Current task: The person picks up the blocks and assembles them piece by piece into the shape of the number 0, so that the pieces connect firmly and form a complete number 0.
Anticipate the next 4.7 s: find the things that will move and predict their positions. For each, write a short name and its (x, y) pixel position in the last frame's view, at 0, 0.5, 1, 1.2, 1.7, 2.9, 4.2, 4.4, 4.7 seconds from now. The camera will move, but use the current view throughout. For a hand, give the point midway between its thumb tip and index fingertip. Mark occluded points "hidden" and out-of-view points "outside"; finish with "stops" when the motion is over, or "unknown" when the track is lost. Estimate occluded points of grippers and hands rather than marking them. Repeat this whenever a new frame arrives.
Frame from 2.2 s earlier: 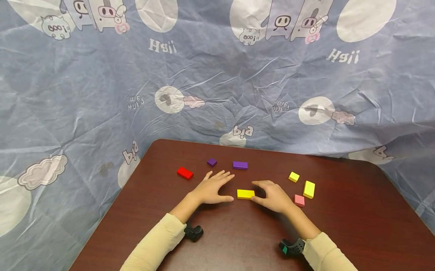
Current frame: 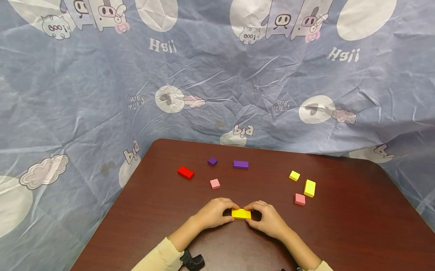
small pink block: (300, 199) (300, 199) (300, 199) (300, 199) (300, 199) (275, 201) (256, 207) stops
right hand: (249, 216) (265, 208) (295, 197) (300, 196) (301, 198) (276, 199) (257, 207) stops

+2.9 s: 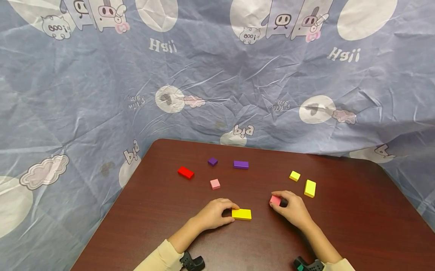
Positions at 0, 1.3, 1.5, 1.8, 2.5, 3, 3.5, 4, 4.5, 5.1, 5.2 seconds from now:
small pink block: (275, 201) (256, 207) stops
small pink block: (215, 184) (215, 184) (215, 184) (215, 184) (215, 184) (215, 184) (215, 184) (215, 184) (220, 188) (224, 202) (225, 203)
right hand: (277, 200) (257, 208) (257, 208) (257, 209) (252, 212) stops

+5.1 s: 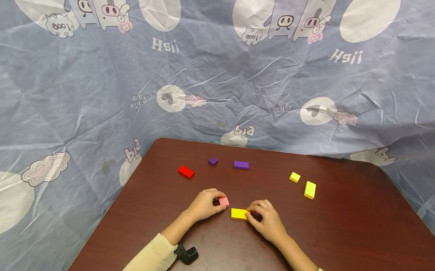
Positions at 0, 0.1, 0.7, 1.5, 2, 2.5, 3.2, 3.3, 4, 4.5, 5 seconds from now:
left hand: (231, 202) (231, 203) (232, 207) (232, 206) (236, 208) (240, 214) stops
right hand: (251, 214) (251, 214) (251, 214) (251, 214) (251, 214) (251, 214) (278, 195) (289, 192) (310, 188) stops

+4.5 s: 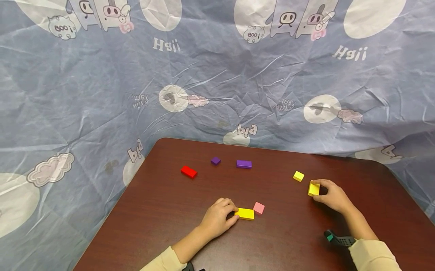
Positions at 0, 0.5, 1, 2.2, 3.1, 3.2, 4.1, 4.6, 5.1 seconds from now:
long yellow block: (314, 189) (313, 189) (301, 187) (269, 190) (261, 193) stops
right hand: (317, 191) (316, 190) (306, 188) (274, 192) (265, 195) (264, 195) (263, 197) (263, 204) (263, 204)

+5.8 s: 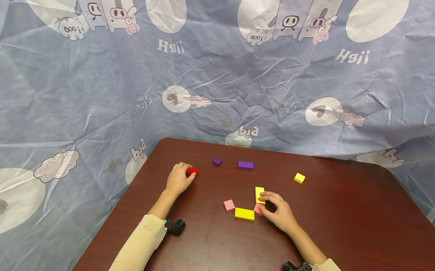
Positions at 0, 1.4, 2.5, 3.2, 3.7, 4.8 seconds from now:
long red block: (192, 172) (203, 175) (227, 189) stops
left hand: (199, 172) (207, 175) (231, 188) (233, 191) (233, 192) (237, 202)

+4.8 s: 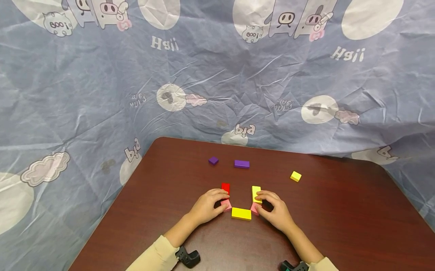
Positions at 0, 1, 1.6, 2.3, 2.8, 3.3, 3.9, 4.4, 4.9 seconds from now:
small yellow block: (296, 177) (296, 177) (295, 176) (282, 174) (265, 174) (254, 179) (252, 181) stops
right hand: (260, 204) (294, 175) (297, 174) (285, 171) (268, 173) (258, 177) (255, 179) (256, 178) (263, 183)

